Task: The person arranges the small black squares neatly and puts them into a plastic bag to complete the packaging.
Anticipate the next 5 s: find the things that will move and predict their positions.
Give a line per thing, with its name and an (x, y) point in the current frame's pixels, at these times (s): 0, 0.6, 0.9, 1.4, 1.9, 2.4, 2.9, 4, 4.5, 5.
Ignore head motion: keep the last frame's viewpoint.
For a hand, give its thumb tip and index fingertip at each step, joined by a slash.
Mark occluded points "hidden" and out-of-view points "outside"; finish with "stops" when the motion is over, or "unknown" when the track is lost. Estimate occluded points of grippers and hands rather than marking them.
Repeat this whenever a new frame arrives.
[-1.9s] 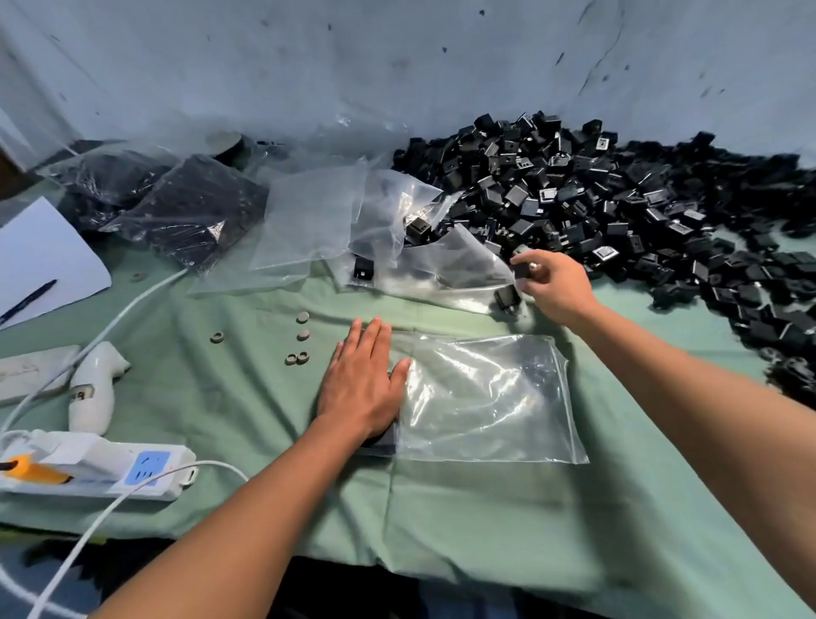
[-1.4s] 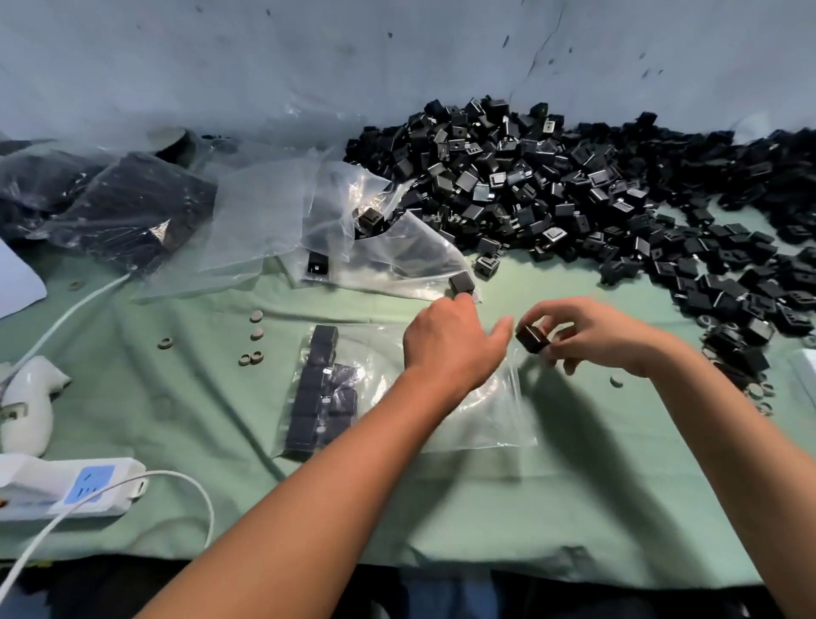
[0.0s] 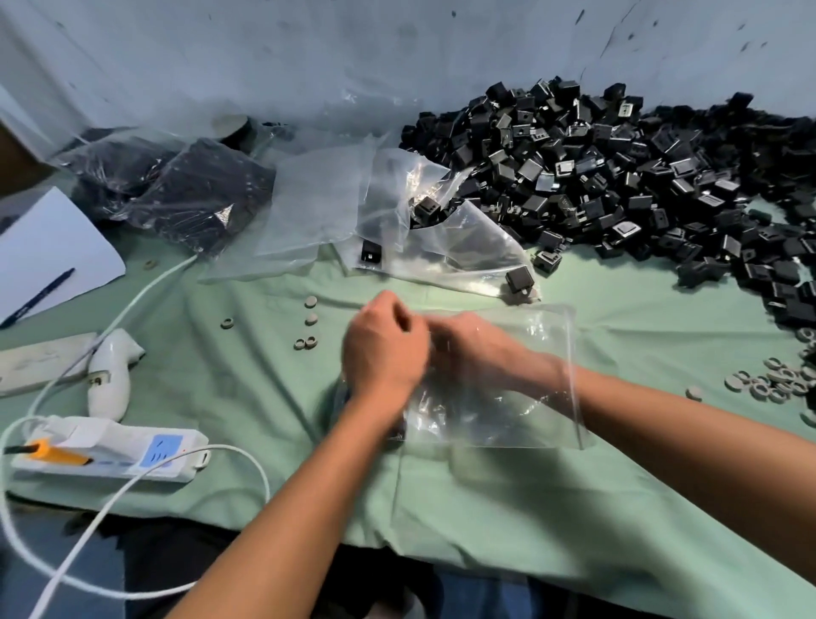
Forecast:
small black square block: hidden (417, 342) (405, 356) (412, 341) (400, 347) (397, 346) (398, 347) hidden hidden hidden
small black square block: (519, 279) (519, 279) (519, 279) (519, 279) (519, 279) (519, 279) (519, 279) (519, 279) (519, 279) (590, 309)
left hand: (406, 313)/(406, 322) (376, 349)/(367, 353) (372, 351)/(367, 351) (366, 342)/(360, 340) (355, 339)/(354, 340) (382, 355)/(358, 340) (365, 350)/(359, 331) (424, 343)/(395, 301) stops
right hand: (416, 359)/(411, 332) (397, 360)/(406, 336) (397, 376)/(393, 356) (414, 349)/(410, 333) (404, 344)/(400, 348) (399, 343)/(394, 336) (396, 341)/(382, 335) (489, 367)/(471, 351) (543, 286)/(523, 269) (588, 294)/(583, 299)

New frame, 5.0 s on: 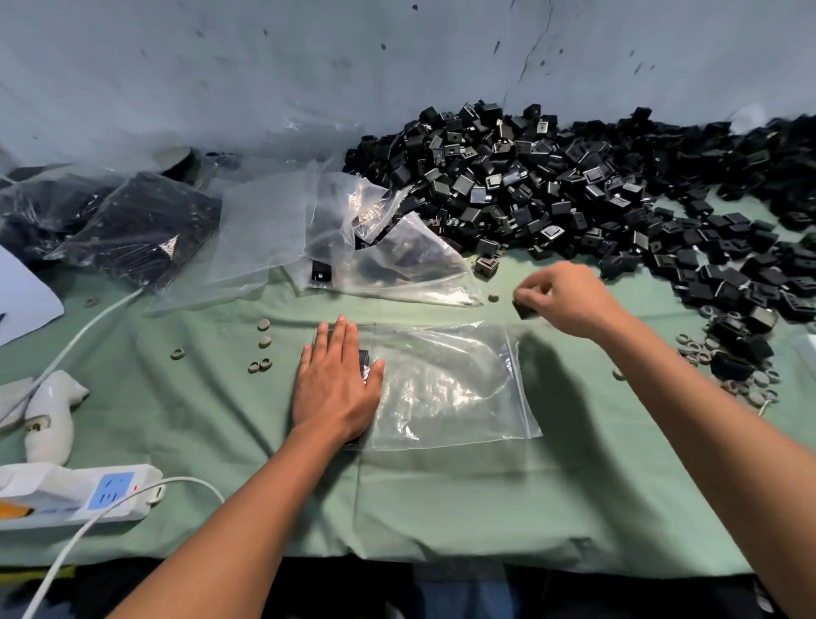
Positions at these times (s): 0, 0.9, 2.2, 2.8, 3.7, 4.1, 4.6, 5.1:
small black square block: (524, 306) hidden (367, 343) (367, 343) hidden hidden hidden hidden
small black square block: (486, 267) (486, 267) (486, 267) (486, 267) (486, 267) (486, 267) (482, 268) (521, 301)
right hand: (520, 292)/(517, 298) (395, 374)/(392, 359) (399, 356)/(363, 326) (390, 358)/(380, 348) (383, 351)/(363, 334) (441, 379)/(414, 379) (497, 278)/(473, 267) (516, 297)/(528, 295)

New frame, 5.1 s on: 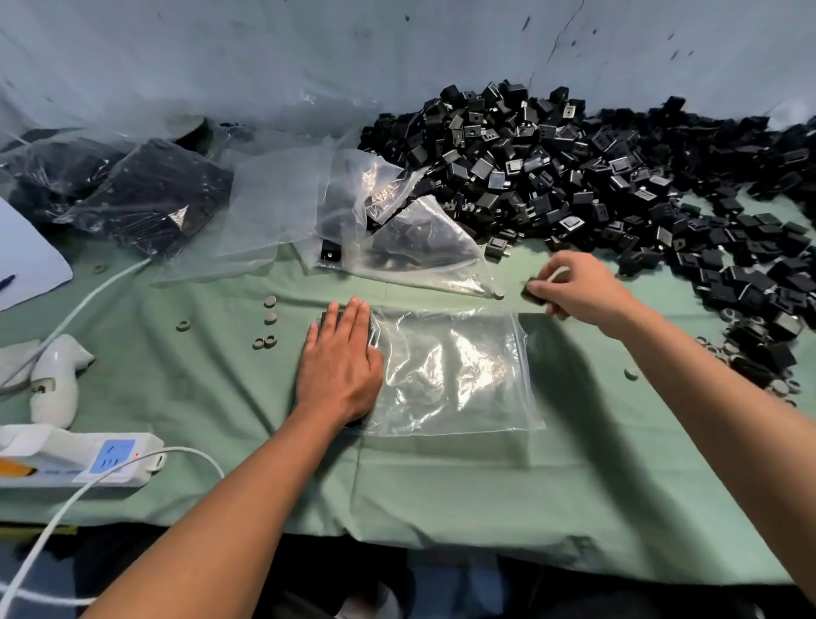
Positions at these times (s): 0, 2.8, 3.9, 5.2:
small black square block: (534, 292) (386, 413) stops
small black square block: (496, 250) (496, 250) (509, 350) hidden
left hand: (371, 340)/(360, 296) (508, 304)/(494, 309) (483, 337)/(475, 366) (393, 278)/(397, 299)
right hand: (530, 288)/(542, 287) (515, 340)/(512, 345) (504, 368)/(496, 344) (400, 369)/(395, 362)

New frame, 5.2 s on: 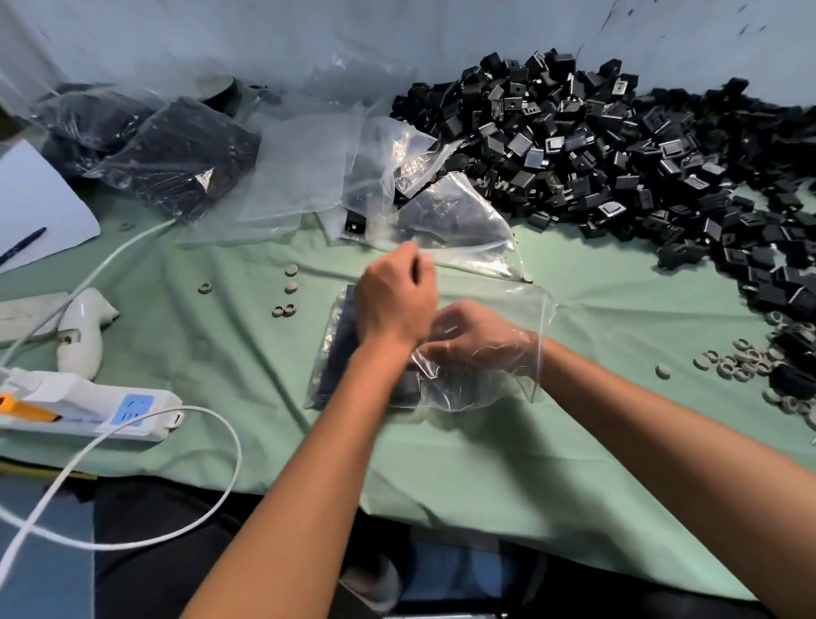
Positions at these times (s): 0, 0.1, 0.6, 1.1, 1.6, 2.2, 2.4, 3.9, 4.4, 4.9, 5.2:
small black square block: hidden hidden hidden hidden hidden hidden hidden (556, 349) (490, 338) (436, 329) (411, 340)
left hand: (419, 252)/(422, 275) (379, 268)/(380, 280) (388, 289)/(388, 291) (389, 291)/(389, 293) (391, 290)/(388, 296) (508, 242)/(483, 259) (585, 272)/(537, 269) (517, 303)/(512, 308) (540, 305)/(532, 300) (418, 261)/(415, 269) (385, 301)/(373, 290)
right hand: (420, 347)/(415, 340) (417, 349)/(414, 348) (415, 362)/(417, 358) (402, 362)/(405, 357) (466, 365)/(455, 361) (591, 245)/(596, 208) (581, 248)/(594, 194) (544, 341)/(540, 338) (499, 361)/(478, 350) (436, 337)/(426, 328) (411, 338)/(405, 327)

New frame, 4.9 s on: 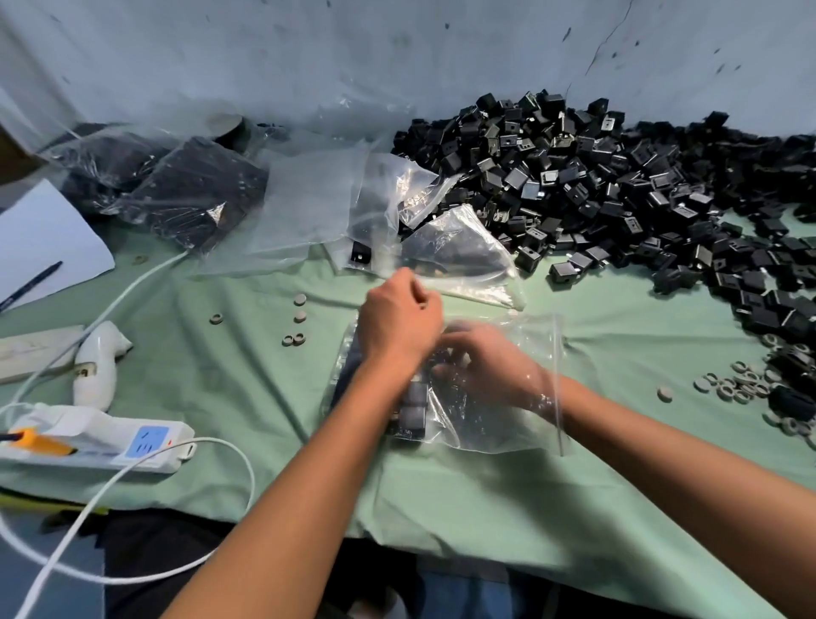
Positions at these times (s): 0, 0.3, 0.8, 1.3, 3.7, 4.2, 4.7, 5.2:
small black square block: (442, 356) (418, 367) stops
small black square block: (562, 272) (562, 272) (562, 272) (562, 272) hidden (426, 349) (416, 351) (416, 348)
left hand: (425, 291)/(422, 300) (392, 329)/(380, 318) (390, 331)/(386, 317) (389, 330)/(385, 317) (398, 287)/(401, 297) (389, 325)/(383, 322) (386, 326)/(381, 322) (393, 315)/(383, 315)
right hand: (442, 364)/(433, 355) (418, 366)/(412, 355) (414, 371)/(410, 358) (438, 364)/(434, 356) (449, 350)/(425, 337) (451, 368)/(437, 336) (438, 374)/(425, 340) (444, 360)/(434, 332)

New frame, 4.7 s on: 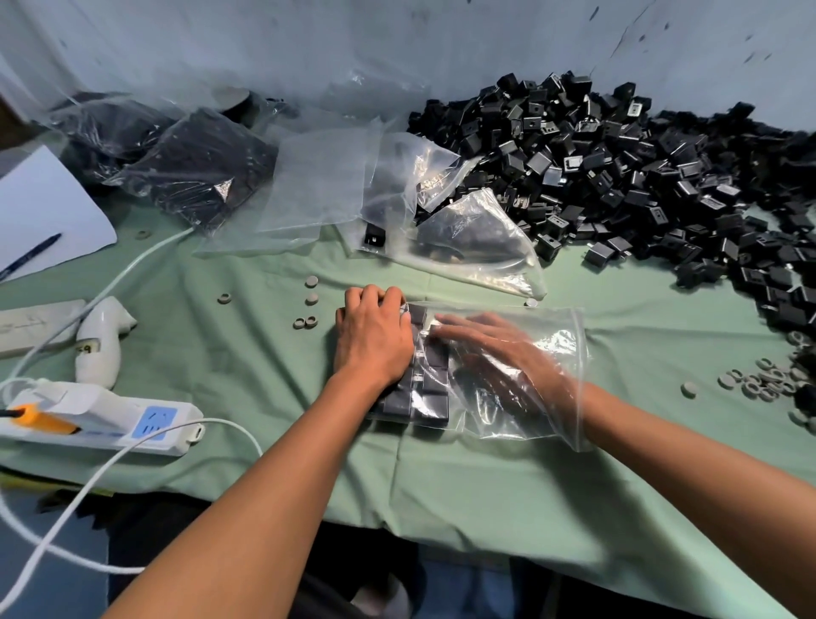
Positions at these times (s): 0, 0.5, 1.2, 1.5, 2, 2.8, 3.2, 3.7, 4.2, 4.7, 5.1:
small black square block: (599, 255) (599, 255) (599, 255) (604, 276) (614, 315) (547, 329) (548, 359) (491, 350) (466, 324) stops
left hand: (403, 310)/(397, 306) (411, 299)/(399, 299) (476, 335)/(450, 291) (478, 335)/(452, 290) (476, 334)/(452, 290) (472, 333)/(449, 290) (474, 332)/(451, 289) (472, 331)/(449, 290) (471, 331)/(443, 283) stops
right hand: (459, 362)/(445, 326) (465, 347)/(455, 318) (612, 340)/(591, 333) (609, 273)/(584, 245) (603, 330)/(587, 319) (541, 341)/(531, 340) (553, 378)/(539, 370) (495, 371)/(485, 350) (490, 352)/(472, 309) (478, 338)/(470, 308) (481, 341)/(466, 309)

